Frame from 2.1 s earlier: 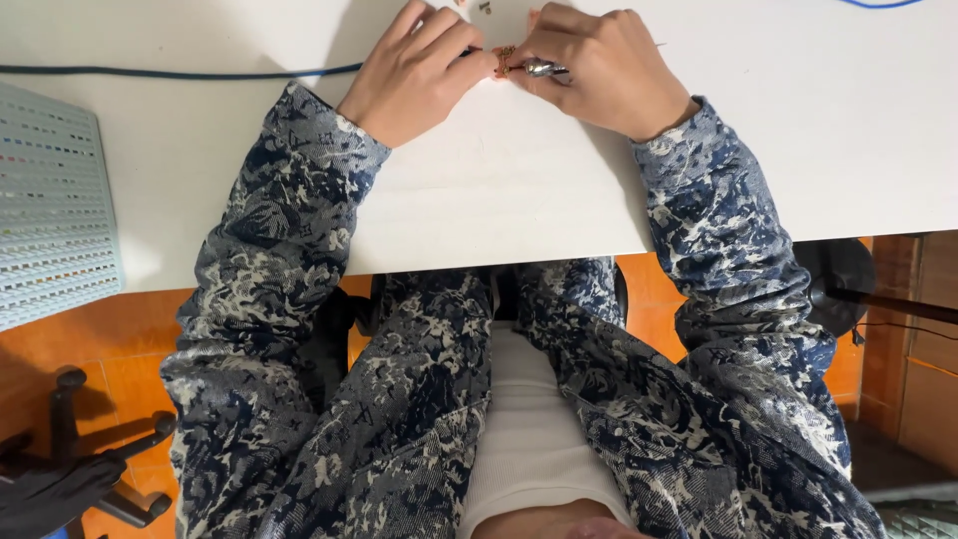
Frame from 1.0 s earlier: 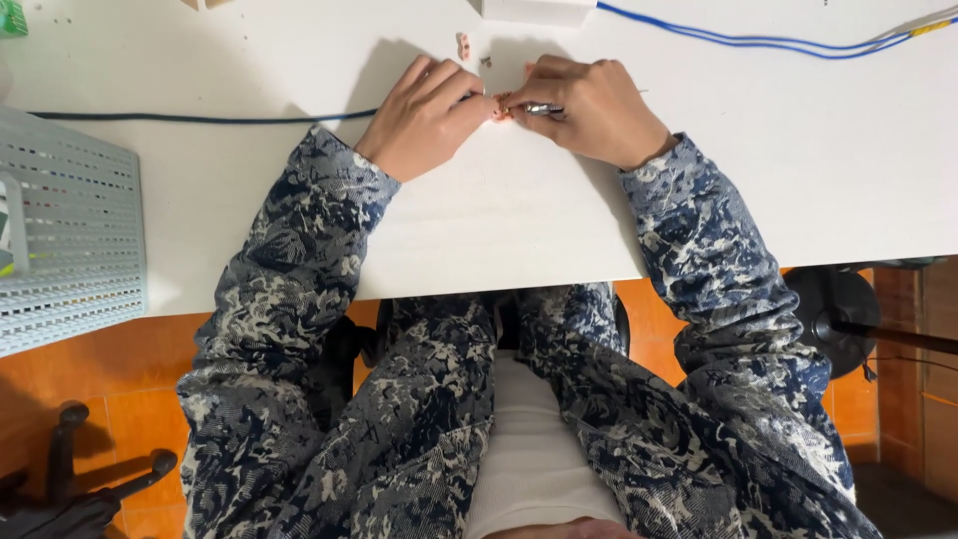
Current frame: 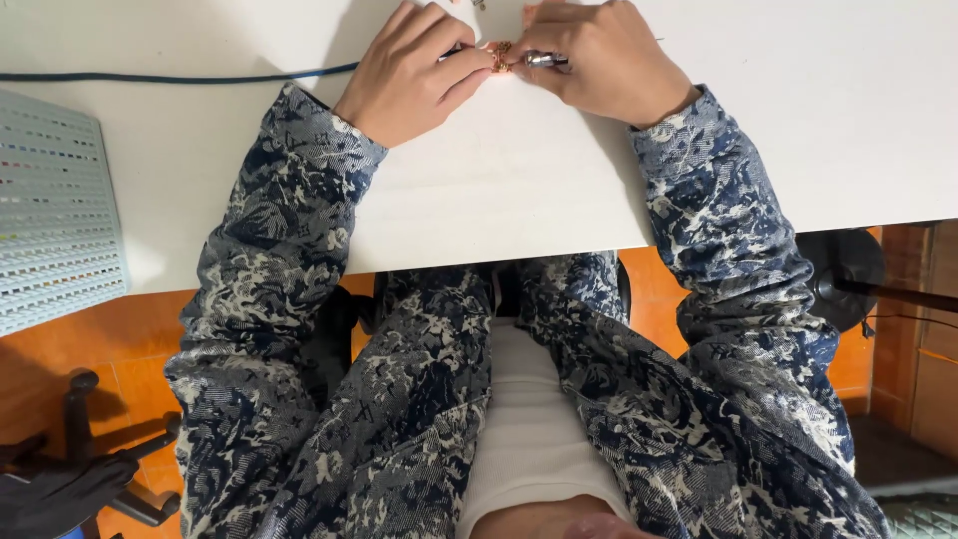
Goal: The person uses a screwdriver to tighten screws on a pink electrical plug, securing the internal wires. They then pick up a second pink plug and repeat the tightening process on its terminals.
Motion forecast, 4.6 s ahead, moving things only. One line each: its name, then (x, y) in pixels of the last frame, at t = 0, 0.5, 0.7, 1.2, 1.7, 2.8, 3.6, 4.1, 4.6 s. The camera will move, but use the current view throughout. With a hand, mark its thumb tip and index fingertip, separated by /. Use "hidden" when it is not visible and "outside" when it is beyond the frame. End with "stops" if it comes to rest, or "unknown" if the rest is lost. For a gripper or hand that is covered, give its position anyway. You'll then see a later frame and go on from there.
clear-handled screwdriver: (546, 58) (545, 56) (546, 56) (545, 56) (545, 59) outside (542, 4) (524, 23) (521, 23)
left hand: (490, 63)/(482, 60) (478, 41)/(482, 59) (474, 35)/(479, 57) (490, 62)/(485, 55) (480, 67)/(478, 63) (479, 68)/(498, 67) (483, 64)/(500, 64) (480, 59)/(498, 61) (478, 58)/(503, 61)
right hand: (514, 69)/(511, 54) (511, 70)/(512, 51) (511, 71)/(513, 54) (513, 67)/(514, 53) (513, 71)/(515, 58) outside unknown

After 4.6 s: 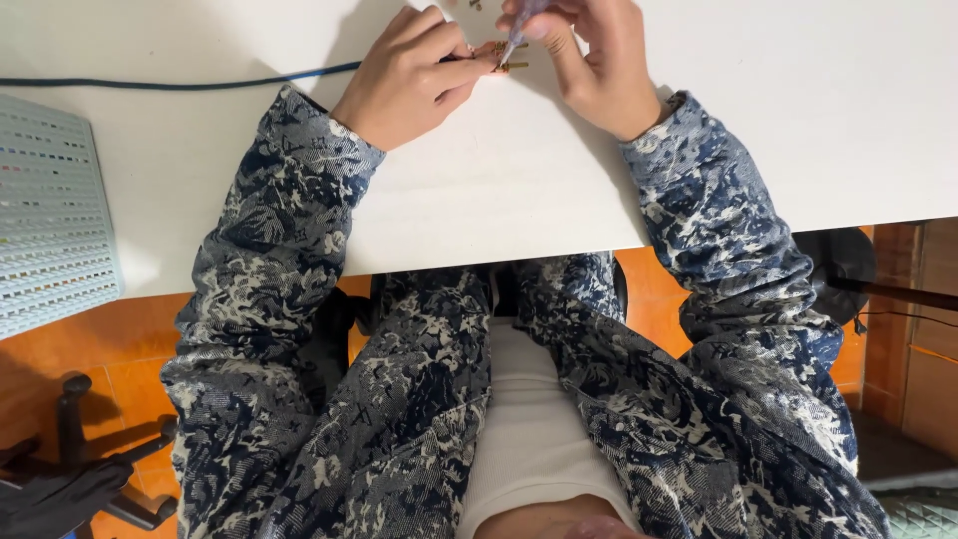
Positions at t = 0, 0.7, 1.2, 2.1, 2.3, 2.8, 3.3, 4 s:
dark blue power cable: (217, 85) (210, 86) (206, 88) (205, 87) (205, 88) (206, 88) (200, 87) (197, 90)
left hand: (475, 59)/(500, 61) (470, 60)/(476, 71) stops
right hand: (536, 33)/(524, 7) (511, 38)/outside (512, 35)/outside (505, 38)/outside (512, 30)/outside (509, 37)/outside (507, 43)/outside (509, 45)/outside

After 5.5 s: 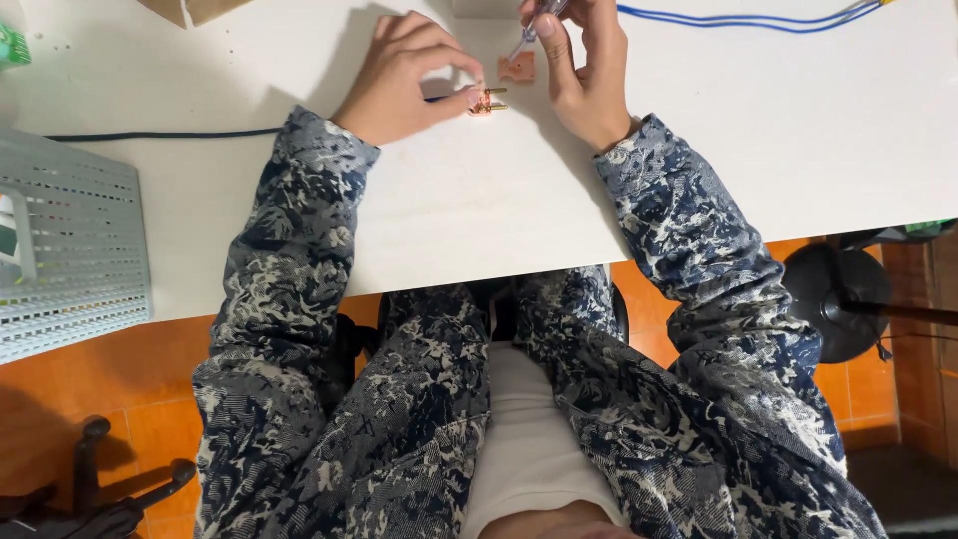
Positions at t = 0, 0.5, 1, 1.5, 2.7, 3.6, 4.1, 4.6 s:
clear-handled screwdriver: (537, 22) (525, 44) (516, 45) (507, 47) (509, 79) (502, 63) (497, 49) (552, 32)
left hand: (476, 89)/(473, 71) (488, 103)/(478, 89) (491, 104)/(474, 93) (488, 109)/(463, 100) (494, 122)/(482, 107) (491, 117)/(478, 101) (490, 118)/(472, 107) (490, 120)/(485, 83)
right hand: (547, 20)/outside (541, 26)/(535, 19) unknown

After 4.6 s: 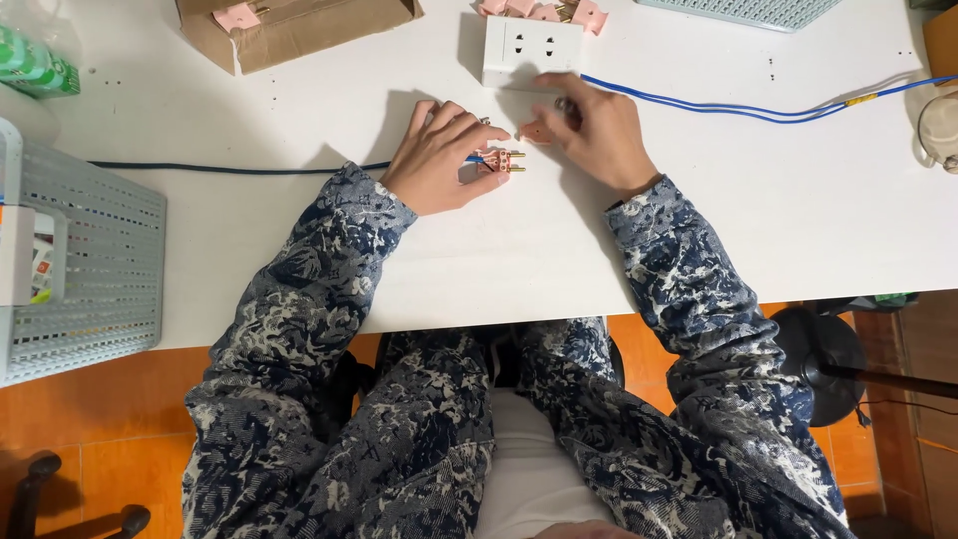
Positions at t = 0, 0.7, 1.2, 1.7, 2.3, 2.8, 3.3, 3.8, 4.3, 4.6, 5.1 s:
pink two-pin plug body: (497, 160) (506, 161) (504, 166) (502, 163) (503, 148) (502, 141) (505, 134) (472, 94) (463, 84) (466, 86) (479, 109)
clear-handled screwdriver: (564, 106) (563, 115) (543, 144) (546, 138) (547, 146) (543, 156) (549, 141) (535, 126) (536, 126) (533, 132) (528, 142)
pink plug cover: (534, 132) (539, 119) (511, 137) (508, 131) (509, 136) (505, 138) (505, 129) (472, 91) (463, 83) (465, 86) (477, 109)
dark blue power cable: (251, 171) (261, 165) (263, 165) (259, 164) (273, 166) (272, 164) (270, 158) (268, 150) (274, 150) (265, 152) (261, 153)
left hand: (505, 175)/(503, 143) (501, 146)/(501, 114) (500, 143)/(508, 105) (487, 179)/(485, 142) (487, 154)/(488, 124) (496, 143)/(491, 115) (493, 143)/(493, 120) (464, 99)/(470, 74) (447, 81)/(454, 77) (451, 83)/(461, 59) (468, 105)/(483, 86)
right hand: (542, 105)/(543, 78) (529, 125)/(539, 114) (509, 152)/(507, 129) (509, 146)/(510, 115) (509, 148)/(507, 120) (505, 155)/(499, 125) (509, 146)/(511, 116) (514, 110)/(509, 99) (518, 114)/(510, 112) (503, 126)/(505, 121) (499, 137)/(503, 130)

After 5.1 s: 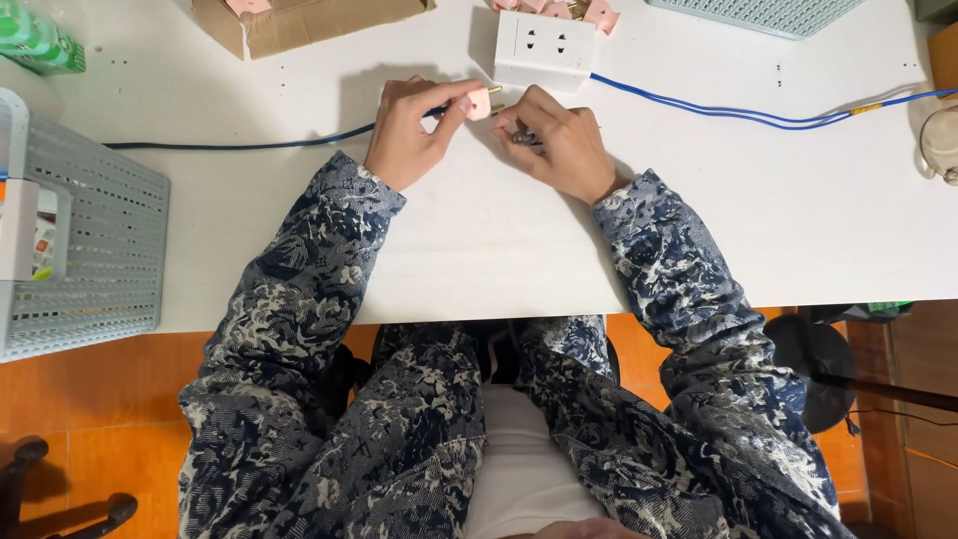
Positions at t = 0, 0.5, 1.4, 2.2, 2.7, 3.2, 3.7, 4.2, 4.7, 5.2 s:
pink two-pin plug body: (477, 103) (493, 123) (484, 105) (471, 85) (466, 77) (467, 78) (479, 92) (491, 116) (487, 106) (491, 105)
clear-handled screwdriver: (527, 138) (532, 117) (560, 106) (518, 115) (518, 116) (511, 120) (516, 131) (522, 134) (522, 128) (537, 121)
pink plug cover: (476, 103) (493, 120) (484, 102) (471, 82) (466, 76) (467, 77) (478, 90) (489, 115) (484, 104) (488, 101)
left hand: (467, 100)/(482, 81) (481, 123)/(495, 105) (485, 116)/(478, 99) (464, 98)/(469, 73) (457, 96)/(461, 66) (457, 95)/(460, 69) (466, 105)/(472, 89) (482, 119)/(500, 110) (482, 113)/(497, 97) (476, 109)/(491, 110)
right hand: (498, 132)/(502, 125) (491, 123)/(502, 106) (531, 89)/(529, 71) (496, 101)/(496, 97) (494, 109)/(498, 101) (493, 114)/(495, 110) (508, 126)/(496, 122) (506, 124)/(491, 118) (502, 118)/(503, 105) (498, 116)/(514, 101)

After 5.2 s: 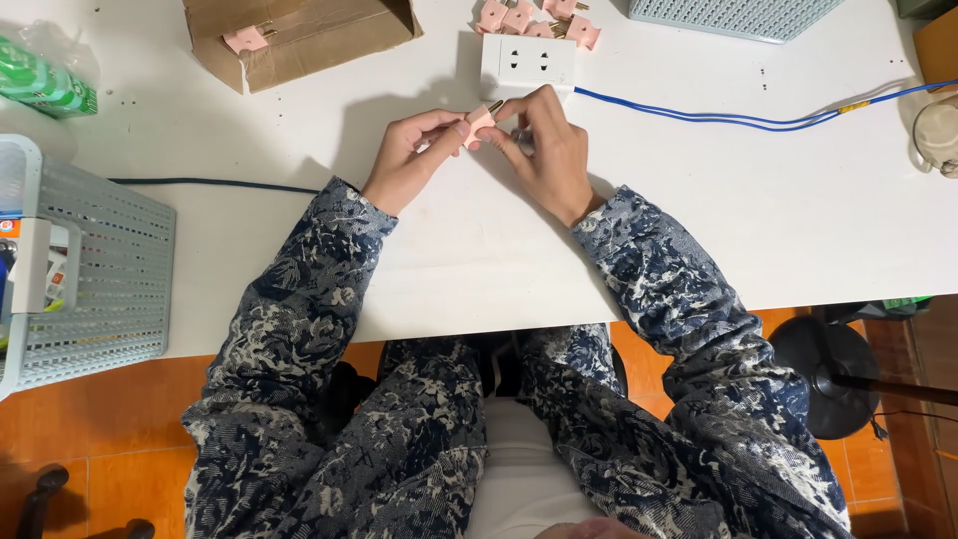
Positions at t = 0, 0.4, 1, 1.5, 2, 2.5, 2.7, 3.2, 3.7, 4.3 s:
pink two-pin plug body: (479, 121) (479, 124) (467, 112) (438, 85) (432, 81) (435, 82) (438, 83) (444, 88) (446, 84) (455, 90)
clear-handled screwdriver: (524, 135) (532, 100) (544, 104) (546, 94) (510, 120) (507, 125) (506, 125) (506, 128) (503, 120) (505, 118)
pink plug cover: (476, 118) (477, 121) (465, 111) (437, 84) (430, 79) (434, 81) (435, 82) (441, 86) (441, 83) (451, 87)
left hand: (464, 127)/(479, 126) (465, 127)/(478, 127) (452, 115)/(464, 112) (418, 86)/(434, 89) (411, 83)/(427, 64) (414, 87)/(431, 88) (419, 89)/(433, 90) (428, 94)/(437, 91) (437, 100)/(433, 97) (444, 108)/(443, 102)
right hand: (486, 132)/(501, 117) (481, 133)/(517, 83) (524, 106)/(520, 76) (545, 100)/(567, 104) (512, 127)/(512, 109) (505, 132)/(509, 118) stops

